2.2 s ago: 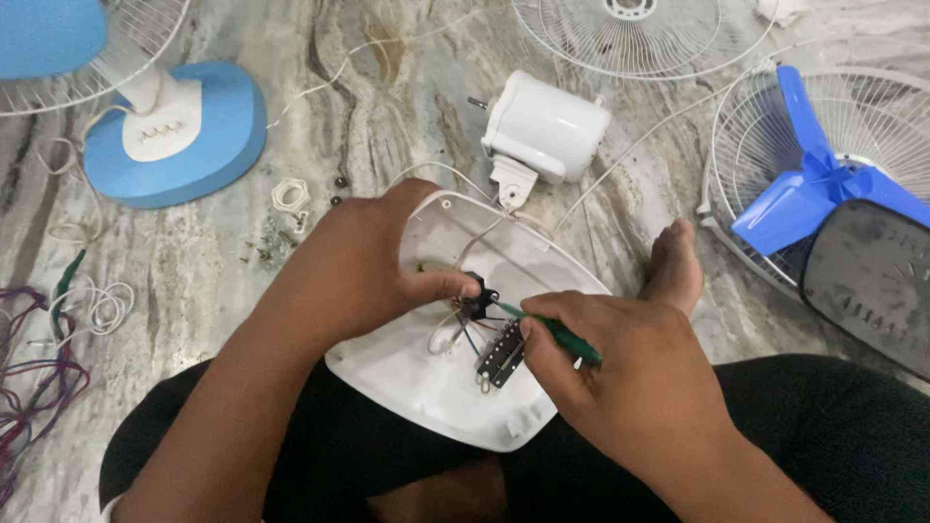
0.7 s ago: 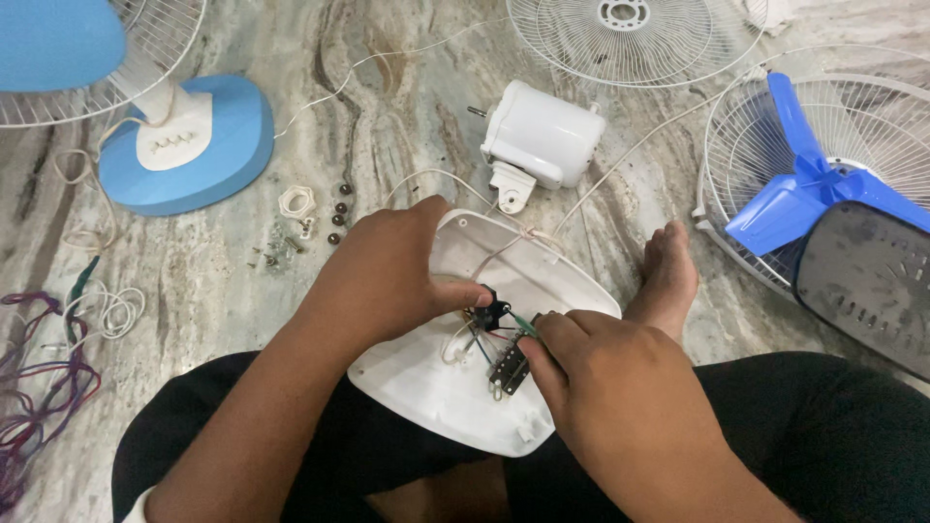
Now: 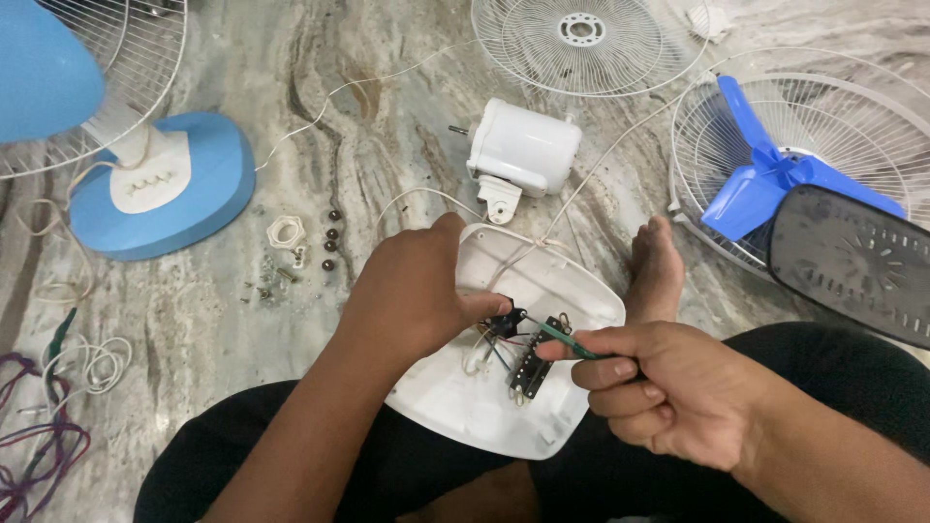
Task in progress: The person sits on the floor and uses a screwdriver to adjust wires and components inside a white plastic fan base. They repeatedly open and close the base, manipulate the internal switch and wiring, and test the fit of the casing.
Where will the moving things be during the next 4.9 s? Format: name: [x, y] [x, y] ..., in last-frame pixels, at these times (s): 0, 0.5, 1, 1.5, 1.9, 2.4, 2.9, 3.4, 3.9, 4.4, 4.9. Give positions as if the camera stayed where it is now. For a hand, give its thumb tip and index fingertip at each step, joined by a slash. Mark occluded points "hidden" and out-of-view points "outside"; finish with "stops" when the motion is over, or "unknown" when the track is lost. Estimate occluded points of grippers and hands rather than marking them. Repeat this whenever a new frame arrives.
green screwdriver: [573, 344] [549, 332] [534, 330] [547, 332] [576, 357] [587, 345] [568, 338] [564, 336] [562, 333] [560, 330] [550, 331]
right hand: [586, 335]/[551, 357] [555, 347]/[549, 358] [577, 355]/[556, 333] [547, 352]/[560, 345] [557, 343]/[560, 328] [574, 354]/[568, 326] [585, 366]/[572, 331] [576, 352]/[587, 384] [583, 379]/[552, 317] [574, 346]/[566, 352] [558, 323]/[546, 360]

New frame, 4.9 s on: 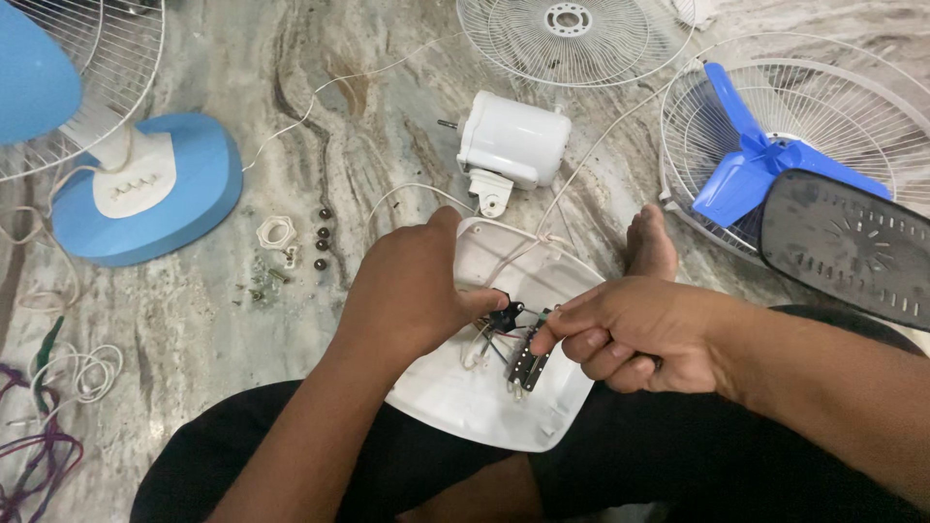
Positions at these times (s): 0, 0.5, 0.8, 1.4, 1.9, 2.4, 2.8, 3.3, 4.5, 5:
green screwdriver: [546, 320] [543, 318] [541, 317] [559, 326] [552, 328] [546, 331] [549, 330] [553, 327] [565, 324] [566, 322]
right hand: [554, 312]/[544, 349] [573, 345]/[568, 327] [554, 331]/[579, 338] [553, 318]/[532, 344] [567, 333]/[556, 326] [552, 335]/[536, 358] [555, 325]/[539, 355] [554, 322]/[539, 354] [559, 316]/[540, 345] [558, 314]/[543, 339]

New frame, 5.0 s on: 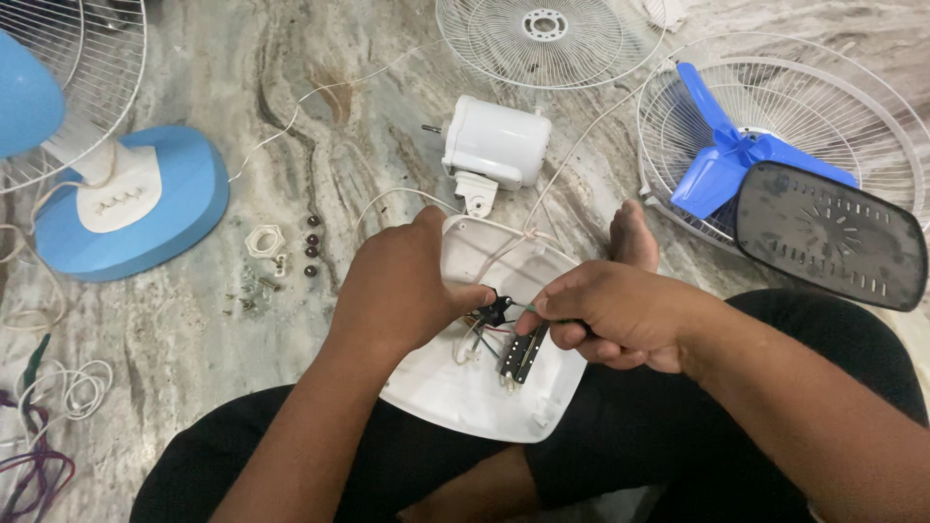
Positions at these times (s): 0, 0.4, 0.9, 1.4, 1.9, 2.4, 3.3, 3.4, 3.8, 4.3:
green screwdriver: [552, 315] [561, 321] [572, 328] [555, 325] [537, 322] [534, 320] [527, 307] [530, 310] [570, 318] [521, 311]
right hand: [544, 307]/[530, 334] [543, 312]/[555, 308] [544, 306]/[536, 339] [537, 343]/[543, 339] [544, 333]/[542, 319] [541, 327]/[530, 323] [544, 328]/[547, 333] [545, 309]/[552, 329] [529, 300]/[532, 331] [529, 332]/[552, 344]

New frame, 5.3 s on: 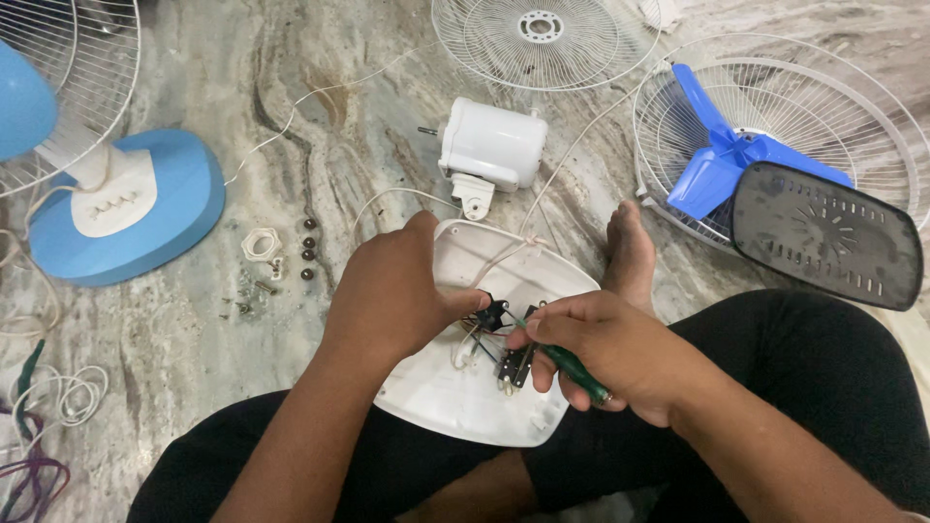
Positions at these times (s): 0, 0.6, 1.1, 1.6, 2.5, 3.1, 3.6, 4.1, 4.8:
green screwdriver: [561, 357] [564, 345] [552, 339] [560, 333] [557, 341] [521, 311] [538, 319] stops
right hand: [530, 318]/[513, 349] [535, 303]/[521, 341] [533, 318]/[527, 337] [525, 312]/[509, 334] [527, 307]/[531, 345] [520, 319]/[529, 353] [538, 335]/[543, 344] [534, 330]/[535, 335] [526, 318]/[535, 339]

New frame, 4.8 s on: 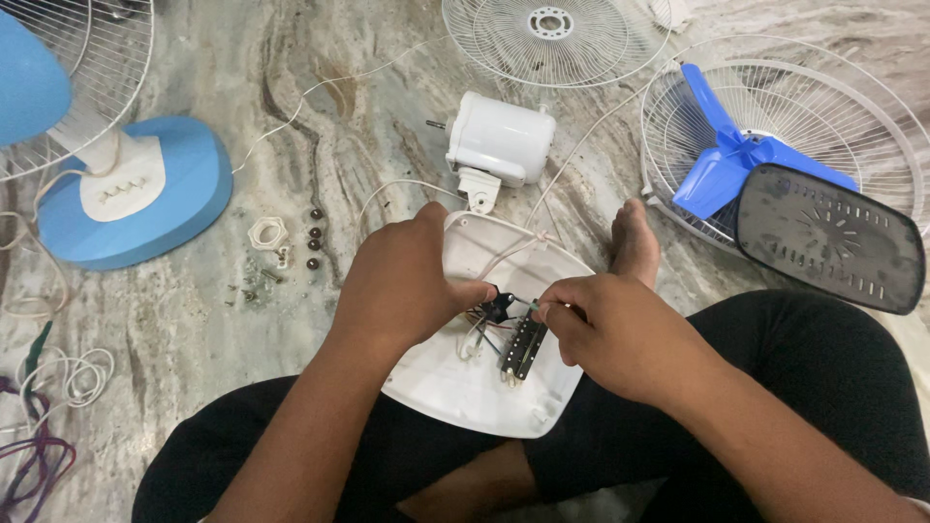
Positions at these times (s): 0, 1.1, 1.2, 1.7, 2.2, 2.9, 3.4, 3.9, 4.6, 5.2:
green screwdriver: [546, 307] [537, 302] [537, 302] [542, 304] [541, 303] [541, 302] [536, 300] [529, 304] [551, 317] [571, 329]
right hand: [536, 312]/[544, 333] [552, 303]/[546, 330] [542, 306]/[537, 324] [552, 303]/[550, 318] [544, 309]/[543, 329] [546, 304]/[547, 323] [554, 305]/[550, 323] [540, 307]/[536, 311] [544, 321]/[554, 312] [537, 307]/[541, 333]

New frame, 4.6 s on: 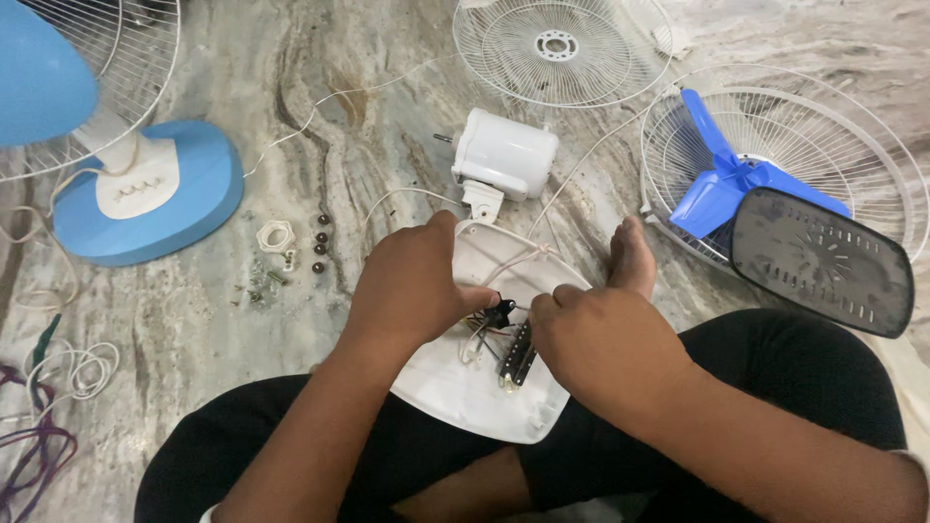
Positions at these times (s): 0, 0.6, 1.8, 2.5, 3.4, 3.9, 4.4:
green screwdriver: [556, 322] [575, 334] [570, 333] [519, 315] [561, 343] [572, 357] [513, 313]
right hand: [550, 324]/[559, 315] [542, 312]/[546, 337] [537, 318]/[547, 355] [530, 317]/[559, 325] [522, 324]/[543, 347] [517, 304]/[524, 326] [546, 326]/[547, 338]

